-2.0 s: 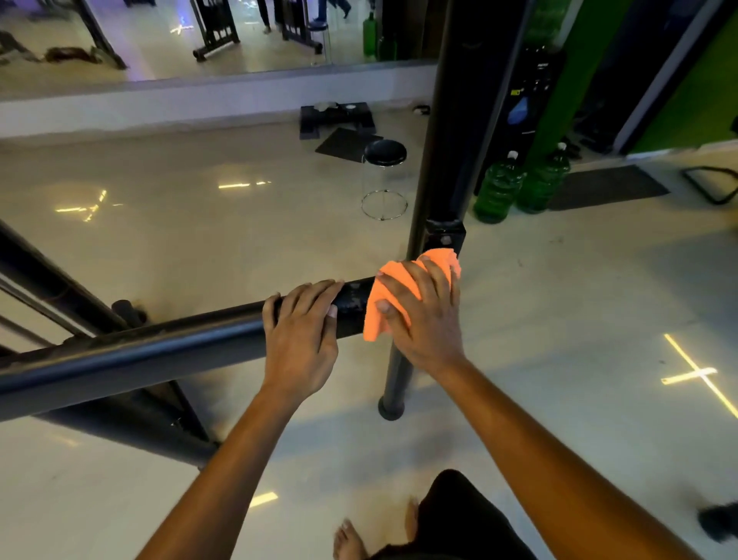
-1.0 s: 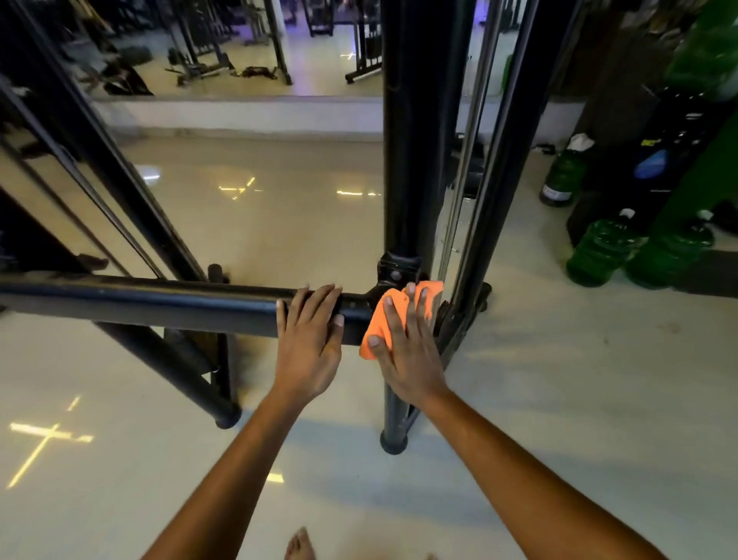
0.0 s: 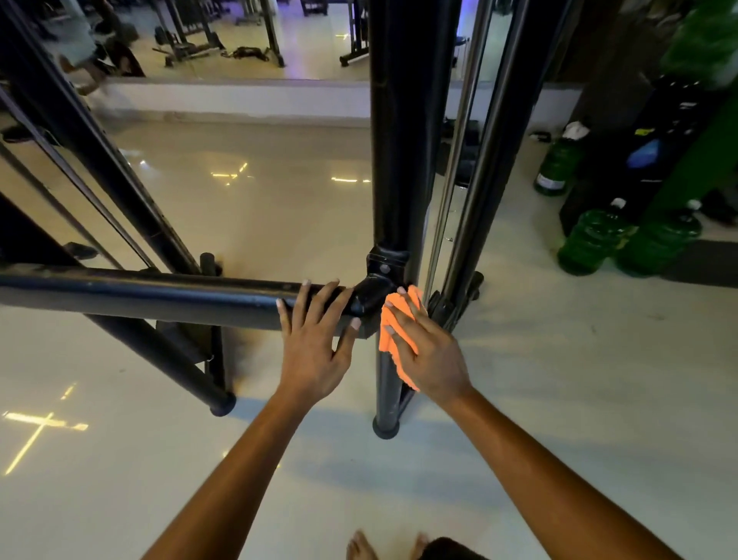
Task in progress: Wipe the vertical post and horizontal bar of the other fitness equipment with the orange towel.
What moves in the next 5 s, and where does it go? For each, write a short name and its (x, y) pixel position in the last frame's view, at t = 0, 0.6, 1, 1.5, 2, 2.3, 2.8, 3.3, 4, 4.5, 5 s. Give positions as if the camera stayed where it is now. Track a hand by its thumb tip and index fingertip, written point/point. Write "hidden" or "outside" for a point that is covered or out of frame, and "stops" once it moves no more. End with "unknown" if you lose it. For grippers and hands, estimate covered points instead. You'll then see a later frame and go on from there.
orange towel: (400, 329) (496, 196) outside hidden hidden hidden hidden hidden hidden hidden hidden
left hand: (350, 319)/(345, 288) (418, 224)/(407, 178) outside unknown
right hand: (395, 327)/(392, 299) (488, 180)/(487, 137) outside unknown

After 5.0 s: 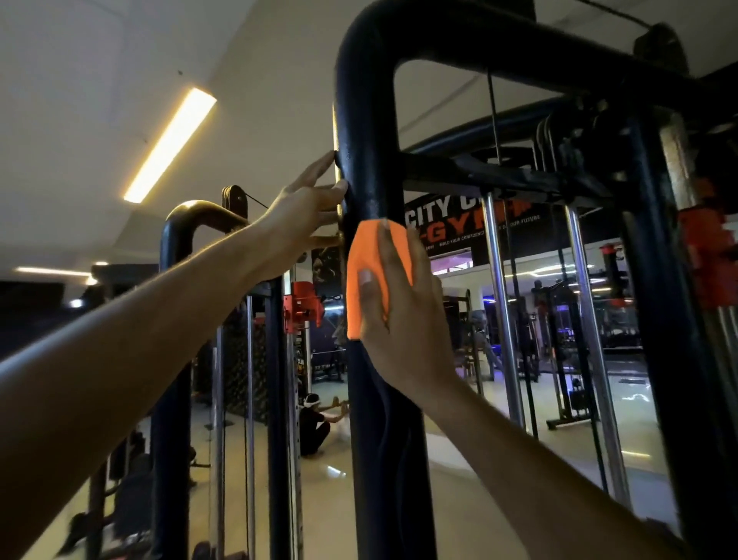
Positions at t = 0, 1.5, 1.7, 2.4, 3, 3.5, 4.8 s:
orange towel: (376, 274) (387, 417) (375, 322) (383, 448) (387, 518) outside outside
left hand: (345, 192)/(337, 159) (351, 285)/(340, 244) (346, 276)/(346, 243) (349, 340)/(340, 298) (353, 371)/(341, 324) (356, 431)/(346, 375) (367, 525)/(354, 461)
right hand: (367, 273)/(388, 220) (381, 423)/(406, 363) (367, 324)/(389, 274) (374, 459)/(400, 395) (378, 523)/(406, 454) outside/(414, 504) outside/(424, 539)

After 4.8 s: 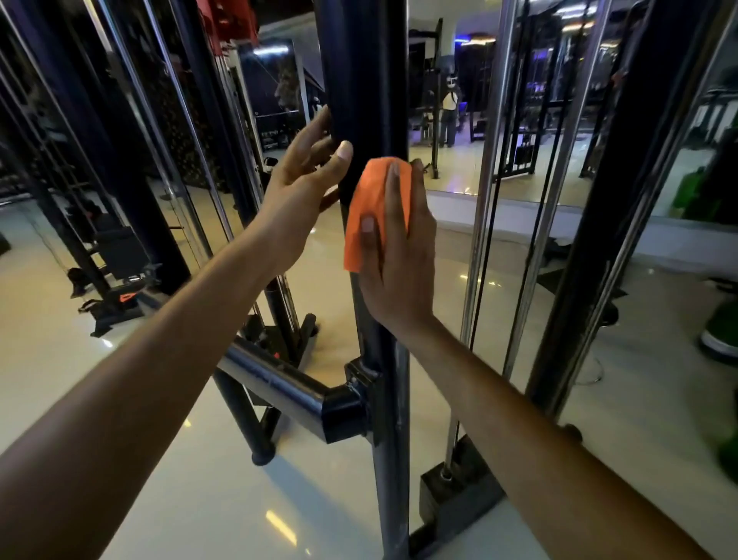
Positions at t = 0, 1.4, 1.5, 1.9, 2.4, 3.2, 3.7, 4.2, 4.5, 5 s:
orange towel: (376, 210) (396, 345) (396, 307) (398, 361) (398, 383) (400, 373) (397, 397) (402, 445) (403, 444) (401, 458)
left hand: (347, 155)/(328, 109) (367, 284)/(348, 259) (363, 285)/(350, 259) (371, 317)/(349, 293) (379, 327)/(351, 298) (382, 370)/(352, 341) (382, 389)/(356, 361) (385, 421)/(376, 395) (393, 439)/(385, 419) (392, 444)/(372, 435)
right hand: (368, 221)/(399, 171) (386, 351)/(404, 308) (388, 315)/(408, 272) (392, 370)/(397, 334) (393, 388)/(404, 349) (394, 382)/(403, 344) (392, 406)/(399, 373) (401, 450)/(406, 418) (403, 443)/(415, 416) (401, 463)/(410, 433)

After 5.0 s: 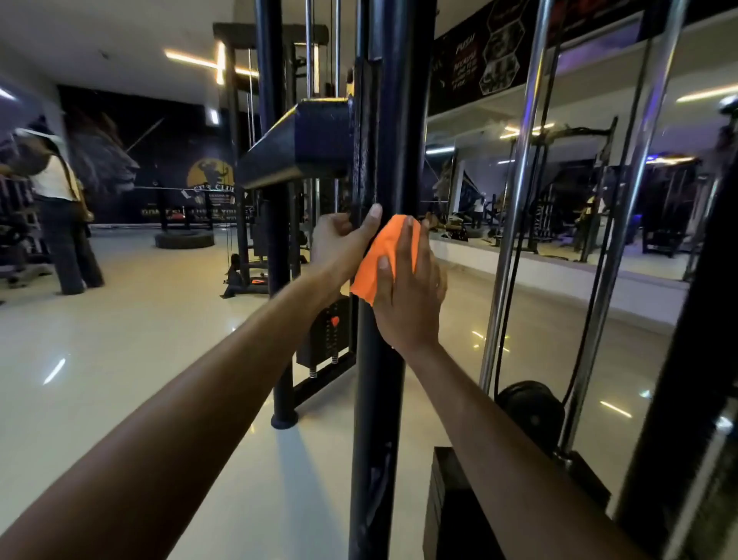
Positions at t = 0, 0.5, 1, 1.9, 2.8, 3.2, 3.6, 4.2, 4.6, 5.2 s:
orange towel: (387, 257) (382, 281) (378, 325) (379, 401) (374, 470) (373, 498) (369, 494) (368, 521) (365, 539) (367, 521)
left hand: (378, 212)/(362, 225) (374, 240)/(360, 223) (370, 261)/(361, 244) (368, 308)/(356, 284) (365, 362)/(373, 350) (361, 393)/(373, 386) (362, 423)/(360, 405) (359, 456)/(355, 431) (357, 475)/(358, 452) (353, 475)/(354, 455)
right hand: (385, 260)/(411, 223) (379, 284)/(401, 245) (373, 326)/(402, 286) (375, 406)/(393, 367) (366, 479)/(387, 442) (365, 500)/(385, 463) (355, 499)/(380, 467) (355, 524)/(389, 495) (353, 545)/(384, 513) (354, 526)/(383, 494)

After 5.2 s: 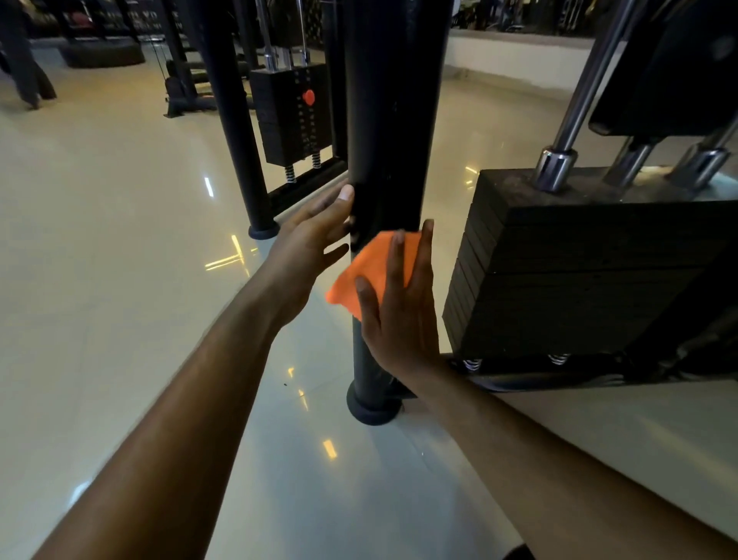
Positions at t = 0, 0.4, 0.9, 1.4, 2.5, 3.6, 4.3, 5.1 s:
orange towel: (376, 271) (378, 311) (377, 331) (378, 353) (378, 360) (380, 317) (384, 369) (392, 379)
left hand: (351, 196)/(350, 182) (361, 208)/(363, 187) (357, 275)/(367, 258) (357, 295)/(371, 280) (362, 333)/(359, 313) (332, 274)/(356, 261) (353, 314)/(360, 291) (360, 352)/(361, 332)
right hand: (358, 280)/(401, 232) (361, 322)/(398, 276) (363, 340)/(395, 302) (366, 364)/(391, 326) (371, 364)/(403, 329) (382, 310)/(411, 272) (380, 365)/(405, 328) (387, 398)/(409, 353)

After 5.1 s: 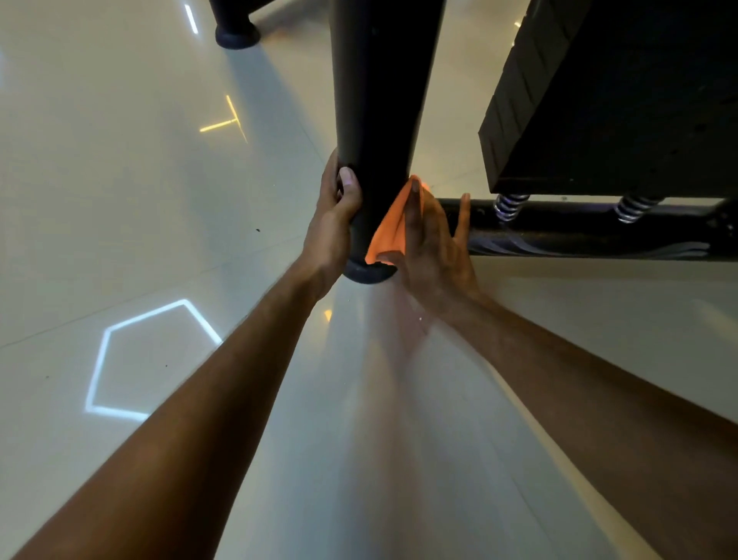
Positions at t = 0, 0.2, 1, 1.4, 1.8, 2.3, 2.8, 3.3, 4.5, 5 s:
orange towel: (394, 224) (392, 219) (427, 208) (426, 210) (429, 216) (434, 222) (445, 219) (502, 258) (537, 228) (574, 234)
left hand: (349, 171)/(354, 146) (351, 167)/(352, 145) (366, 197)/(346, 170) (368, 203)/(343, 173) (373, 212)/(339, 178) (374, 212)/(340, 178) (382, 220)/(345, 193) (445, 248)/(431, 250) (465, 211)/(476, 193) (486, 222)/(481, 199)
right hand: (385, 251)/(422, 187) (368, 222)/(426, 175) (405, 224)/(417, 188) (404, 234)/(415, 195) (392, 247)/(411, 203) (411, 254)/(419, 215) (427, 248)/(431, 203) (485, 273)/(487, 241) (490, 261)/(531, 216) (539, 245)/(577, 210)

